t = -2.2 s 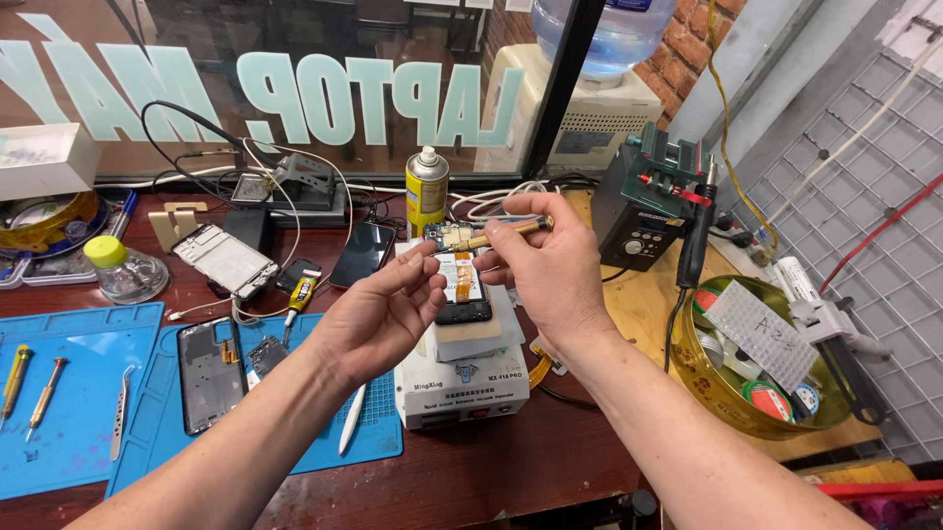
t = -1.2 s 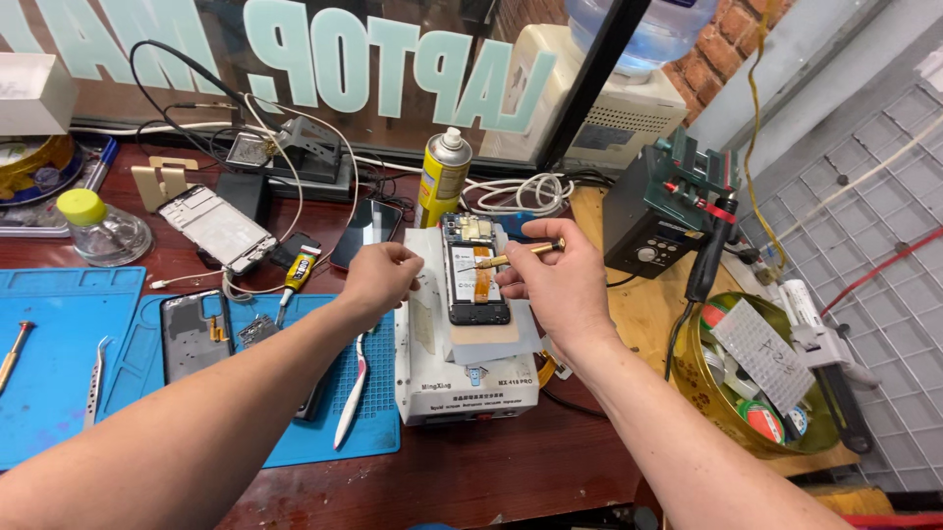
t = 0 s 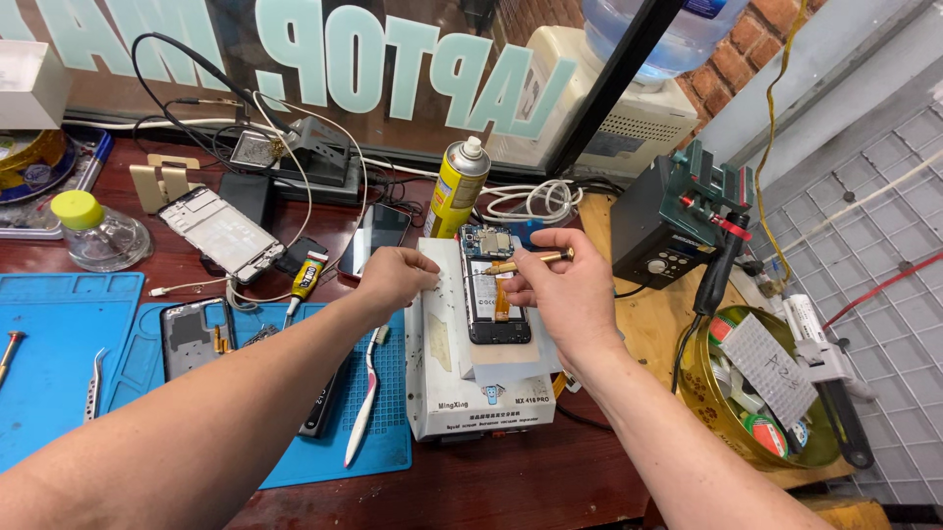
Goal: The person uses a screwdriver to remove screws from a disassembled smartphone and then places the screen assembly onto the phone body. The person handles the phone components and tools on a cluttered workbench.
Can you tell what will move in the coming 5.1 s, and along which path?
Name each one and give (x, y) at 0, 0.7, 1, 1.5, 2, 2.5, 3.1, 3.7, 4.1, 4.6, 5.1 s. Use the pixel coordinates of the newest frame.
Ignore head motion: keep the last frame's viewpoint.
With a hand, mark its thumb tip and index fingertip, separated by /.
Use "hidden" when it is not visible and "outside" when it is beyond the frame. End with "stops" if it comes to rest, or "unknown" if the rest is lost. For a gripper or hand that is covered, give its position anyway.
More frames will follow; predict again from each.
gold precision screwdriver: (525, 262) (568, 267) (576, 270) (588, 287) (589, 294) (575, 296) (557, 296) (549, 301) stops
left hand: (434, 281)/(435, 279) (431, 261)/(423, 248) (474, 287)/(475, 273) (497, 294)/(499, 283) (501, 301)/(503, 293) (516, 327)/(527, 299) (488, 344)/(535, 303) (491, 365)/(518, 328) (533, 393)/(532, 352) (531, 391)/(531, 345) (528, 387)/(527, 354)
right hand: (520, 252)/(530, 239) (570, 257)/(578, 244) (579, 262)/(583, 241) (594, 278)/(595, 251) (591, 286)/(594, 257) (572, 289)/(575, 265) (557, 296)/(552, 277) (549, 304)/(550, 286) (549, 308)/(555, 286) (542, 308)/(550, 290) (541, 311)/(547, 284)

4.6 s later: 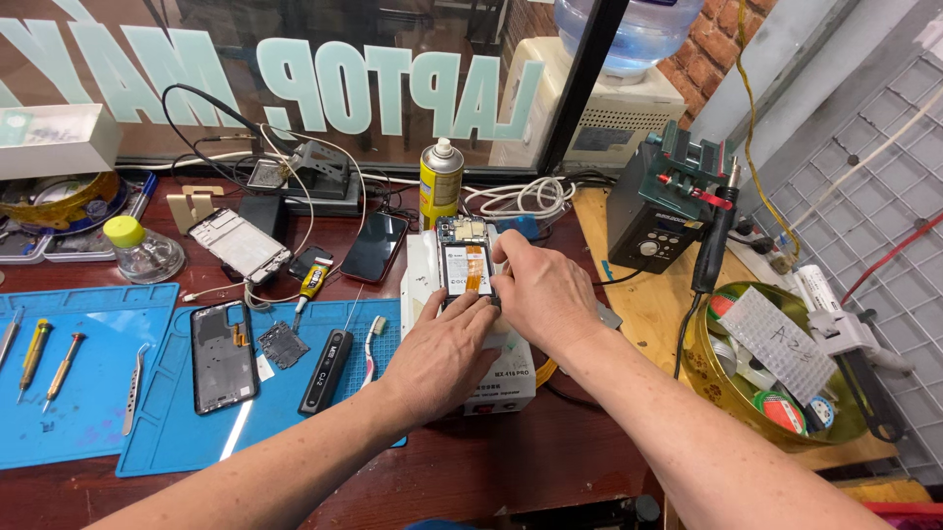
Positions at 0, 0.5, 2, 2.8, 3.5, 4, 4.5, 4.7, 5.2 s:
gold precision screwdriver: (502, 271) (504, 275) (373, 258) (502, 243) (515, 250) (499, 251) (495, 264) (495, 262) (487, 264)
left hand: (494, 356)/(492, 314) (490, 352)/(486, 322) (217, 353)/(211, 355) (429, 257)/(437, 254) (442, 260)/(448, 256) (462, 282)/(465, 263) (443, 314)/(484, 265) (440, 320)/(482, 267) (445, 317)/(441, 265)
right hand: (498, 278)/(505, 261) (494, 279)/(499, 255) (367, 247)/(383, 237) (503, 233)/(514, 216) (516, 237)/(524, 222) (489, 245)/(493, 222) (493, 271)/(491, 252) (488, 271)/(486, 250) (485, 269)/(482, 252)

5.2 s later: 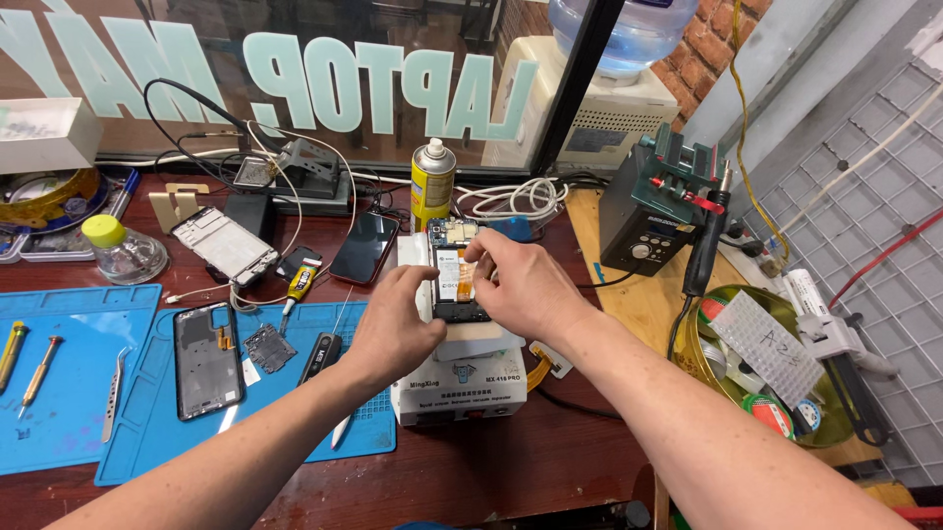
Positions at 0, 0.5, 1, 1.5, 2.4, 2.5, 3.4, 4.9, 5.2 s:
gold precision screwdriver: (479, 269) (485, 267) (487, 270) (532, 268) (502, 286) (498, 282) (467, 239) (423, 219) (458, 208)
black phone panel with orange flex cable: (209, 361) (209, 361) (209, 361) (209, 361) (209, 361) (209, 361) (211, 355) (370, 220) (412, 205)
left hand: (436, 323)/(431, 269) (419, 314)/(417, 289) (450, 311)/(414, 282) (452, 311)/(414, 278) (453, 311)/(412, 249) (452, 316)/(431, 243) (256, 350)/(251, 353) (344, 234)/(345, 235) (342, 209)/(394, 219)
right hand: (476, 275)/(473, 258) (476, 280)/(485, 255) (478, 279)/(490, 264) (531, 256)/(536, 225) (470, 299)/(493, 289) (479, 288)/(494, 267) (453, 241)/(459, 240) (393, 229)/(409, 237) (432, 221)/(443, 223)

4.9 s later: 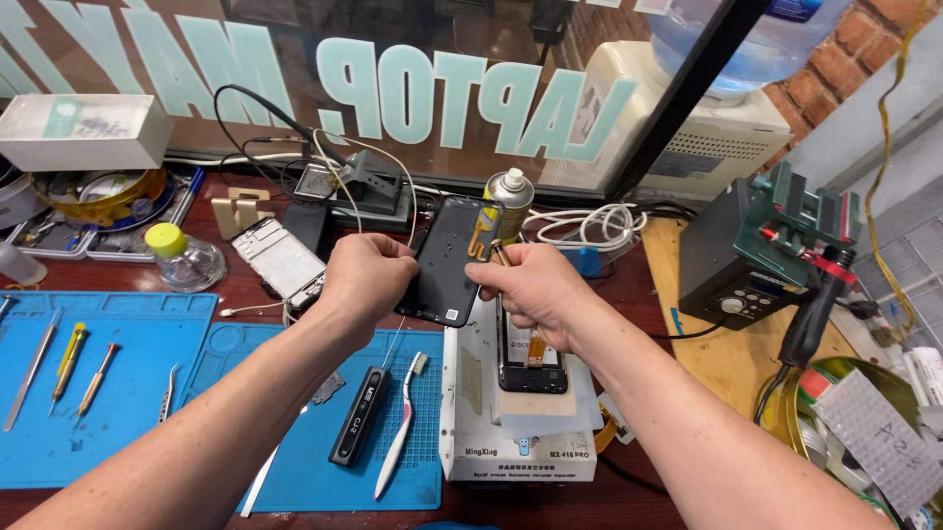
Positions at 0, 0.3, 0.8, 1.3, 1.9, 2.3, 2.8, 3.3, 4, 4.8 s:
gold precision screwdriver: (504, 261) (544, 249) (525, 246) (510, 272) (600, 247) (604, 251) (610, 264) (585, 269) (624, 266) (618, 263)
black phone panel with orange flex cable: (448, 261) (494, 244) (483, 231) (456, 239) (573, 213) (576, 219) (568, 240) (518, 247) (583, 252) (578, 247)
left hand: (414, 265)/(415, 264) (412, 232)/(466, 246) (440, 255)/(474, 255) (434, 259)/(470, 259) (440, 243)/(461, 245) (456, 247)/(475, 252) (461, 249)/(469, 238) (502, 246)/(501, 246) (449, 229)/(476, 240) (481, 232)/(482, 235)
right hand: (470, 269)/(486, 278) (512, 261)/(525, 265) (513, 254)/(528, 259) (496, 267)/(511, 266) (575, 250)/(579, 258) (576, 251)/(581, 261) (579, 261)/(587, 273) (558, 257)/(564, 281) (593, 259)/(597, 265) (584, 256)/(592, 267)

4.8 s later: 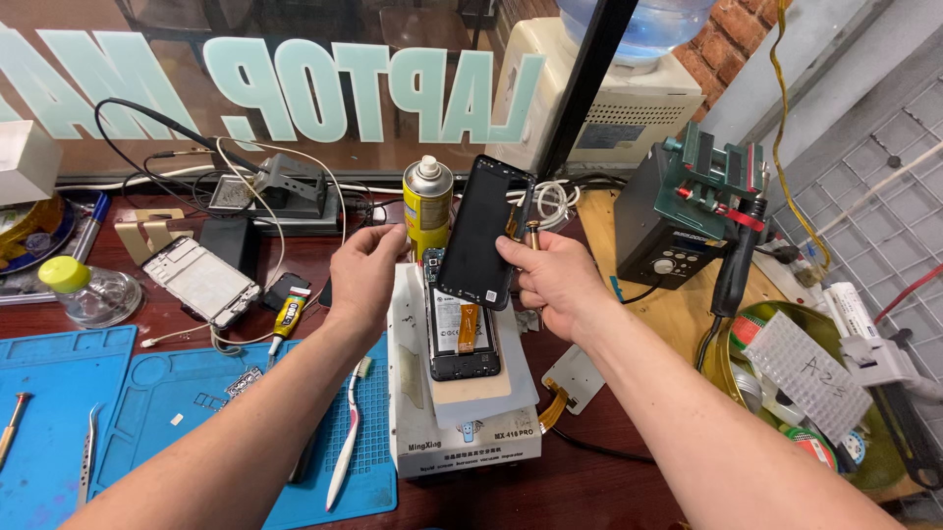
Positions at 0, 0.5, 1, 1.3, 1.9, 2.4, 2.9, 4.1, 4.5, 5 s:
gold precision screwdriver: (535, 243) (516, 250) (458, 264) (467, 263) (471, 267) (501, 252) (498, 246) (535, 284) (543, 272) (544, 269)
opened smartphone body with battery: (461, 317) (461, 317) (461, 317) (461, 317) (461, 317) (461, 317) (461, 314) (470, 310) (481, 303) (485, 295)
black phone panel with orange flex cable: (485, 233) (391, 296) (400, 306) (400, 306) (410, 306) (372, 297) (414, 315) (393, 316) (352, 262) (362, 292)
left hand: (400, 230)/(405, 233) (385, 283)/(379, 255) (401, 289)/(394, 256) (397, 287)/(391, 258) (410, 292)/(403, 268) (362, 281)/(366, 287) (400, 303)/(421, 306) (384, 303)/(405, 315) (349, 250)/(381, 233) (440, 301)/(399, 275)
right hand: (502, 241)/(511, 251) (482, 252)/(488, 263) (422, 286)/(430, 277) (437, 287)/(447, 277) (447, 280)/(461, 277) (478, 261)/(480, 259) (473, 262)/(483, 258) (515, 252)/(518, 258) (520, 236)/(530, 243) (525, 231)/(531, 242)

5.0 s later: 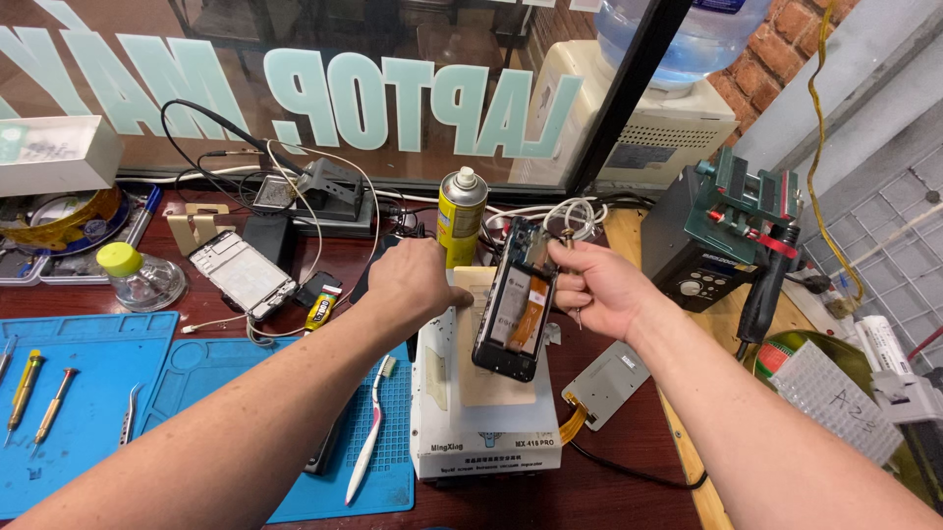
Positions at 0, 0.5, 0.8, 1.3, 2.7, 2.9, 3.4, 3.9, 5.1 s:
gold precision screwdriver: (573, 280) (577, 271) (580, 266) (584, 257) (535, 318) (561, 313) hidden hidden hidden
opened smartphone body with battery: (517, 300) (492, 335) (490, 344) stops
black phone panel with orange flex cable: (395, 291) (411, 296) (394, 256) (473, 267) (480, 286) stops
left hand: (469, 305)/(431, 277) (451, 292)/(417, 274) (404, 249)/(425, 214) (465, 268)/(481, 245) (490, 323)/(471, 287) (490, 323)/(470, 284) (490, 328)/(465, 280) (487, 324)/(466, 281) (493, 330)/(476, 271)
right hand: (556, 241)/(562, 253) (551, 303)/(559, 309) (553, 316)/(555, 322) (561, 252)/(562, 270) (539, 324)/(515, 301) (550, 318)/(544, 297) (533, 333)/(506, 317) (536, 337)/(506, 322) (544, 333)/(519, 306)

